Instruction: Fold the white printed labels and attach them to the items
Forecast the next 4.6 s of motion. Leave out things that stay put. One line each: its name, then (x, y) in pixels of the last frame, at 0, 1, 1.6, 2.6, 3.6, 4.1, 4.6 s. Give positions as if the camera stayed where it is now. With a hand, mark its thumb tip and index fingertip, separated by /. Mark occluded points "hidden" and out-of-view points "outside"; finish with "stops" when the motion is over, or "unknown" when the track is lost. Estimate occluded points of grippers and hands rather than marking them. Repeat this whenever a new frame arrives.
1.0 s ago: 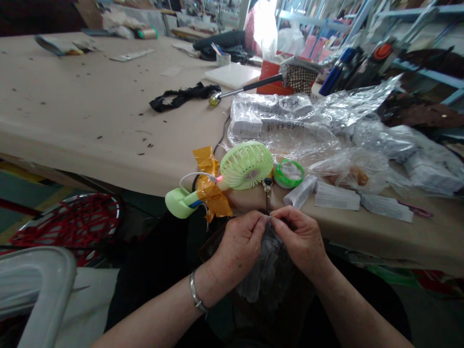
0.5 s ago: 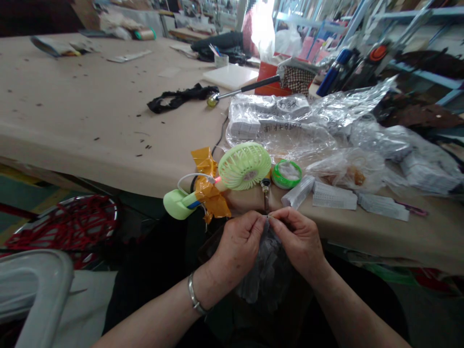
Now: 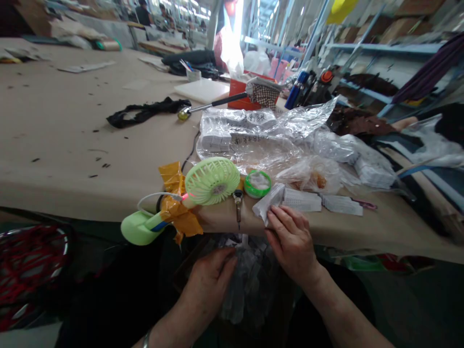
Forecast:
white printed labels: (270, 205) (271, 259) (269, 258) (259, 269) (253, 284) hidden hidden
left hand: (235, 258)/(241, 253) (277, 243)/(279, 246) (274, 245)/(276, 245) (263, 248)/(267, 251) (262, 264)/(259, 269) unknown
right hand: (272, 229)/(267, 213) (296, 226)/(293, 215) (299, 226)/(292, 218) (271, 230)/(268, 206) (331, 231)/(336, 211) unknown

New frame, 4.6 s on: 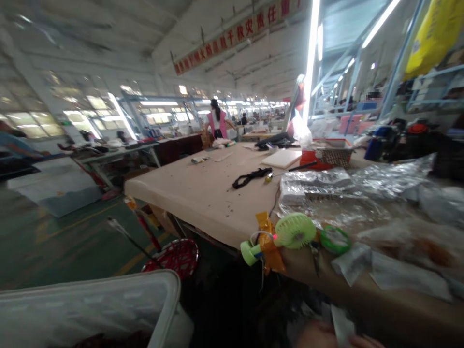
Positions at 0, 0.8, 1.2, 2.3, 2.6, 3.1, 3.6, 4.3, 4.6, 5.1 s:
white printed labels: hidden (336, 336) outside outside outside (326, 346) (320, 338) (315, 290) (318, 280) (319, 275)
right hand: (308, 291)/(306, 292) outside (351, 332)/(352, 329) outside/(335, 339) (343, 345)/(325, 315) (334, 326)/(321, 303) (330, 325)/(320, 296) (321, 290)/(323, 297) (323, 281)/(322, 286) (324, 277)/(322, 279)

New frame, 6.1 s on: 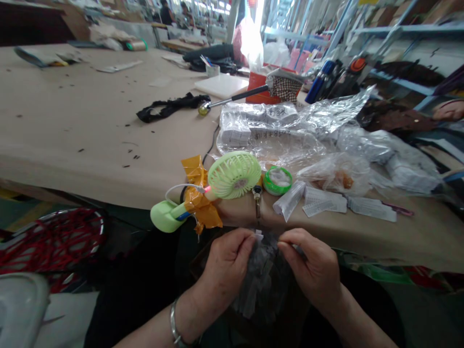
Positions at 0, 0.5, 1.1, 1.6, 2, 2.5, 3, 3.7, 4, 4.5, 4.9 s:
white printed labels: hidden (292, 207) (289, 250) (303, 253) (309, 260) (301, 262) (304, 268) (293, 270) (290, 269) (290, 283) (291, 307)
left hand: (254, 238)/(259, 244) (268, 248)/(273, 253) (300, 235)/(301, 239) (312, 239)/(315, 241) (317, 245)/(317, 247) (308, 247)/(309, 250) (317, 252)/(318, 255) (303, 254)/(300, 255) (295, 250)/(302, 253) (309, 267)/(313, 279) (309, 291)/(311, 306)
right hand: (282, 242)/(278, 239) (296, 223)/(289, 217) (309, 233)/(312, 211) (317, 261)/(308, 260) (318, 279)/(311, 265) (364, 235)/(362, 220) (318, 283)/(309, 285) (299, 285)/(288, 283) (311, 275)/(310, 257) (296, 256)/(299, 260) (312, 306)/(282, 276)

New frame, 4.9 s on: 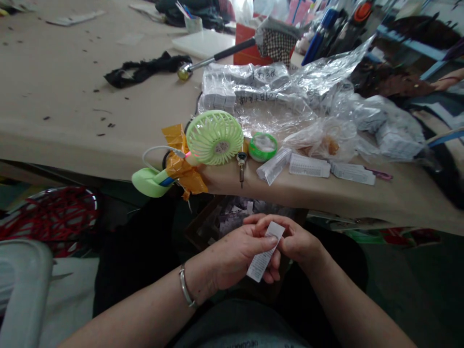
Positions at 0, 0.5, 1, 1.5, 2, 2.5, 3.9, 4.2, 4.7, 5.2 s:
white printed labels: (265, 252) (257, 243) (245, 237) (239, 202) (242, 194) (242, 192) hidden hidden hidden hidden
white printed labels: hidden hidden hidden hidden hidden hidden (275, 210) (272, 219) (275, 218) (284, 219)
left hand: (282, 239)/(283, 251) (274, 230)/(274, 241) (262, 222)/(260, 237) (243, 208)/(250, 210) (237, 195)/(243, 201) (237, 191)/(242, 199) (281, 194)/(284, 201) (280, 202)/(283, 206) (284, 202)/(288, 206) (300, 203)/(300, 208)
right hand: (282, 249)/(260, 230) (267, 232)/(261, 211) (257, 219)/(256, 215) (245, 204)/(246, 208) (245, 195)/(245, 199) (246, 192)/(245, 196) (283, 225)/(272, 221) (290, 193)/(300, 171) (307, 195)/(301, 191) (288, 227)/(279, 229)

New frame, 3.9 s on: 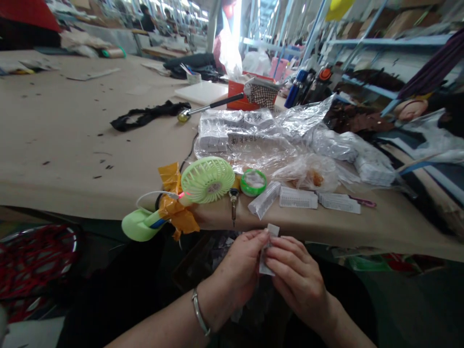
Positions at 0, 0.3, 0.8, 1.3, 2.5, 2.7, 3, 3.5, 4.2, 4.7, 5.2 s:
white printed labels: (268, 249) (267, 258) (270, 257) (279, 258) (270, 263) (269, 265) (268, 262) (265, 262) (266, 273) (252, 299) (248, 322)
left hand: (273, 232)/(277, 239) (274, 239)/(278, 242) (278, 238)/(282, 242) (292, 241)/(293, 246) (278, 243)/(279, 245) (276, 244)/(279, 246) (279, 242)/(278, 248) (276, 240)/(274, 246) (274, 247)/(279, 257) (270, 277)/(272, 292) (267, 304)/(273, 315)
right hand: (277, 266)/(266, 262) (283, 228)/(290, 205) (300, 229)/(293, 226) (283, 268)/(274, 270) (340, 230)/(336, 224) (343, 236)/(339, 233) (277, 280)/(269, 283) (271, 279)/(263, 281) (279, 257)/(281, 248) (263, 266)/(264, 265) (270, 317)/(252, 291)

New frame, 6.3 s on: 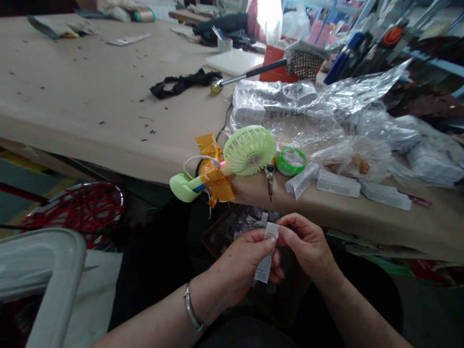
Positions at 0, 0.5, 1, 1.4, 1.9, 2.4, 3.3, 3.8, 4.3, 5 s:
white printed labels: (266, 253) (269, 216) (271, 206) (270, 204) (269, 203) hidden hidden hidden hidden hidden
white printed labels: hidden hidden hidden hidden hidden (301, 179) (303, 223) (297, 240) (305, 239) (299, 245)
left hand: (281, 239)/(283, 247) (270, 219)/(274, 225) (267, 207)/(273, 212) (266, 204)/(271, 210) (266, 202)/(271, 210) (261, 217)/(266, 214) (318, 215)/(317, 219) (308, 223)/(313, 227) (313, 222)/(318, 226) (314, 227)/(315, 233)
right hand: (279, 229)/(278, 231) (275, 215)/(273, 220) (275, 208)/(272, 211) (275, 204)/(272, 207) (275, 203)/(273, 207) (299, 203)/(299, 188) (319, 232)/(315, 216) (337, 210)/(330, 205) (309, 251)/(303, 252) (363, 214)/(381, 193)

